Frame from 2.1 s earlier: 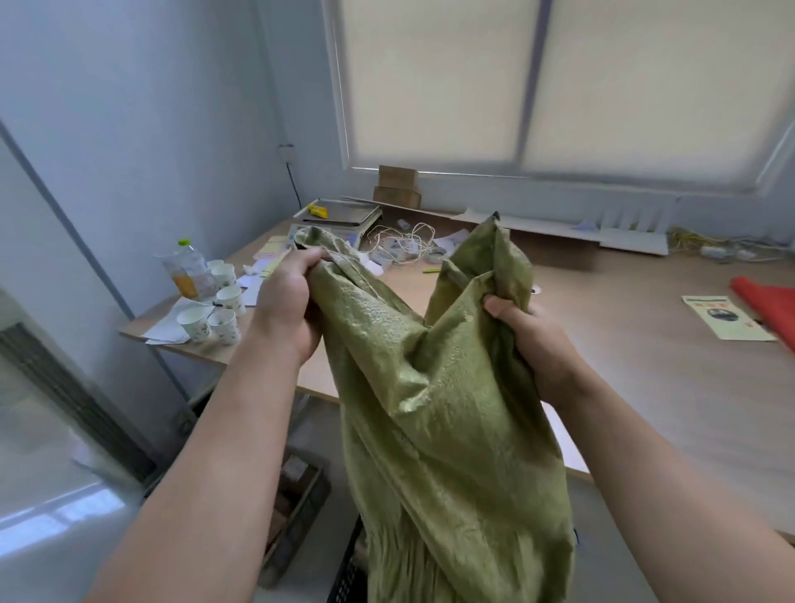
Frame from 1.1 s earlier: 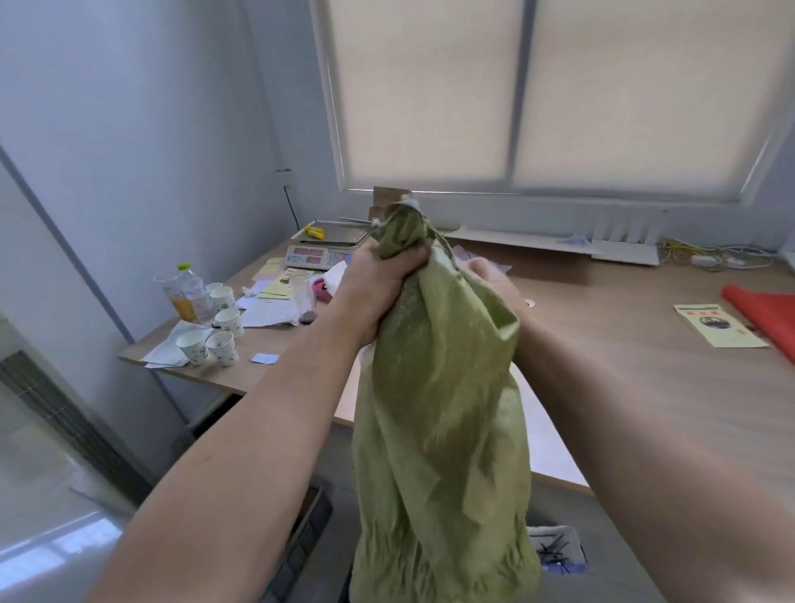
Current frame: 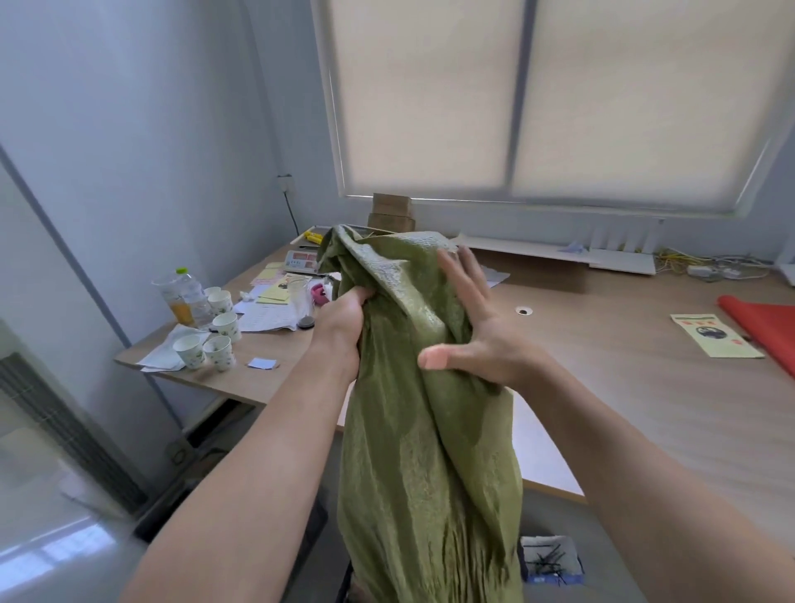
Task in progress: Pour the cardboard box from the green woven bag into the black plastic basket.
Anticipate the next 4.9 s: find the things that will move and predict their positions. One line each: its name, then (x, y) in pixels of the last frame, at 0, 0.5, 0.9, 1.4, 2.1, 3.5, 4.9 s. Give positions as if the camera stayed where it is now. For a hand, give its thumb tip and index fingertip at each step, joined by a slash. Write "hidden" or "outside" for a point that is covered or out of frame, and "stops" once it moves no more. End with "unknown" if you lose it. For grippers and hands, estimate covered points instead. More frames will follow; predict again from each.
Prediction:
green woven bag: (425, 416) (437, 442) (437, 430) (417, 420) (399, 442) (393, 442) (464, 451)
left hand: (380, 290)/(387, 294) (390, 284)/(360, 289) (412, 359)/(394, 287) (352, 315)/(371, 324) (364, 325)/(379, 335) (375, 326)/(370, 324) (392, 327)/(402, 319)
right hand: (413, 357)/(434, 249) (433, 349)/(427, 336) (430, 313)/(440, 287) (440, 356)/(453, 249) (436, 338)/(448, 309) (501, 348)/(488, 305) (519, 337)/(523, 321)

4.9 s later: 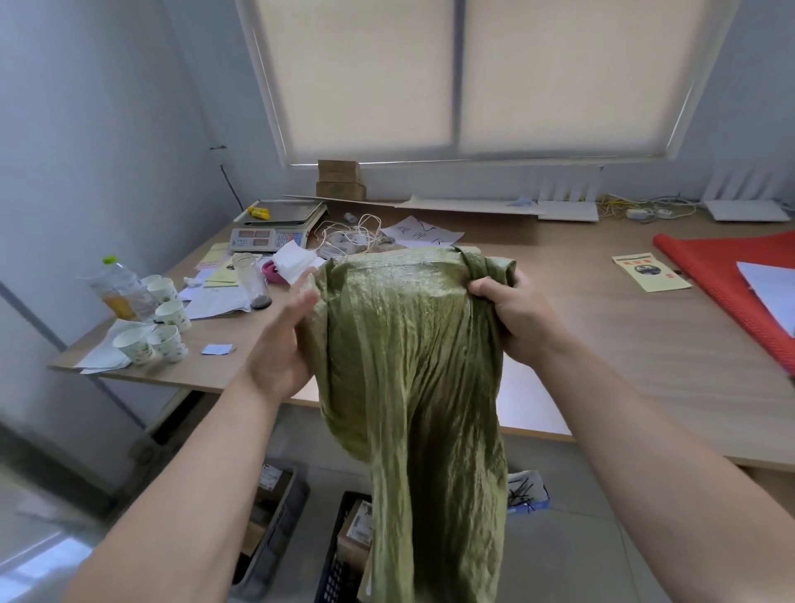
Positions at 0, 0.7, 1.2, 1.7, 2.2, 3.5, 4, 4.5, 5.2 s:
green woven bag: (420, 404) (407, 418) (406, 390) (425, 401) (427, 416) (387, 364) (412, 359) (423, 332) (392, 302)
left hand: (333, 290)/(347, 282) (323, 300)/(351, 315) (335, 315)/(305, 269) (335, 325)/(348, 299) (294, 284)/(341, 295) (303, 343)/(310, 281) (322, 309)/(320, 293) (359, 349)/(357, 327) (339, 332)/(332, 290)
right hand: (466, 287)/(469, 271) (447, 323)/(446, 257) (459, 296)/(477, 263) (437, 314)/(468, 239) (455, 307)/(478, 247) (445, 311)/(454, 254) (465, 281)/(475, 267) (461, 277)/(496, 239) (449, 296)/(482, 242)

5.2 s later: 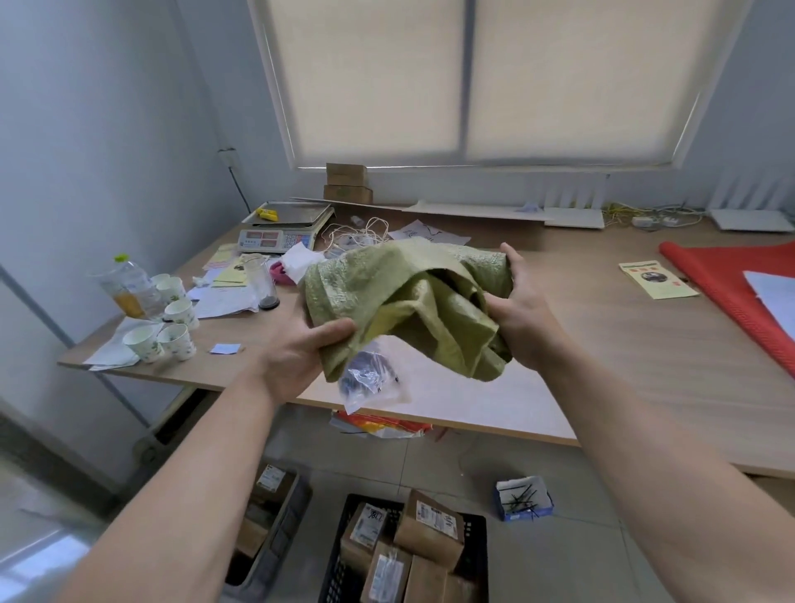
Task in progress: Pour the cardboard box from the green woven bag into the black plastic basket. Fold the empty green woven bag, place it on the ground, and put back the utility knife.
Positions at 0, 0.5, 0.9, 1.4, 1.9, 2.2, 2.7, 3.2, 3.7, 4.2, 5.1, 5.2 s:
green woven bag: (410, 302) (398, 314) (381, 347) (423, 475) outside outside outside outside outside outside outside outside
left hand: (362, 330)/(350, 289) (319, 330)/(319, 312) (304, 353)/(308, 329) (354, 475)/(355, 437) outside outside outside outside outside outside outside outside
right hand: (465, 298)/(498, 245) (471, 284)/(453, 287) (448, 367)/(460, 303) (491, 489)/(496, 448) outside outside outside outside outside outside outside outside

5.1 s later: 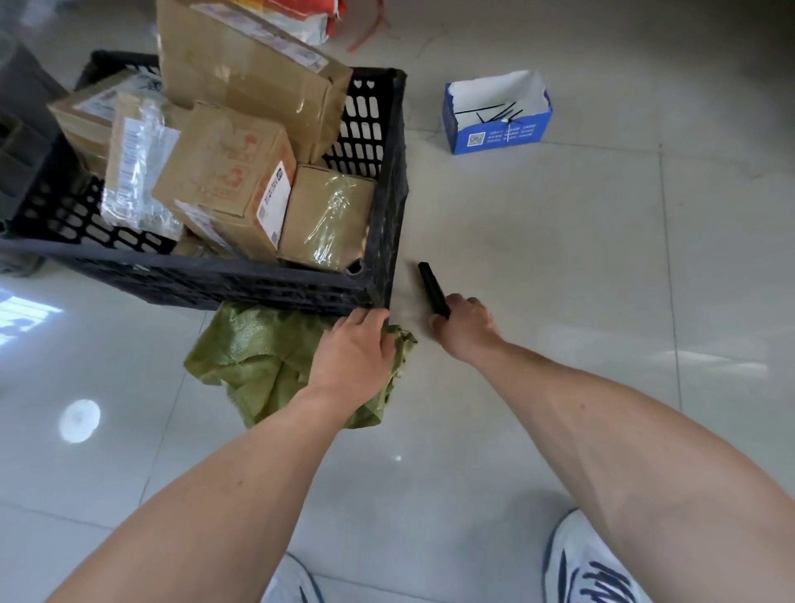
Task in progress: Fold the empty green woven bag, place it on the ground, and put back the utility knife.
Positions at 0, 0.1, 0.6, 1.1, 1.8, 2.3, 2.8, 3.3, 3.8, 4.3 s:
black and green utility knife: (436, 295) (436, 292) (431, 298) (449, 312) outside hidden hidden hidden hidden hidden
left hand: (388, 333)/(383, 311) (397, 334)/(394, 314) (404, 329)/(409, 309) (421, 327)/(422, 310) unknown
right hand: (435, 315)/(448, 307) (438, 313)/(450, 305) (447, 322)/(451, 309) (454, 329)/(455, 315) unknown

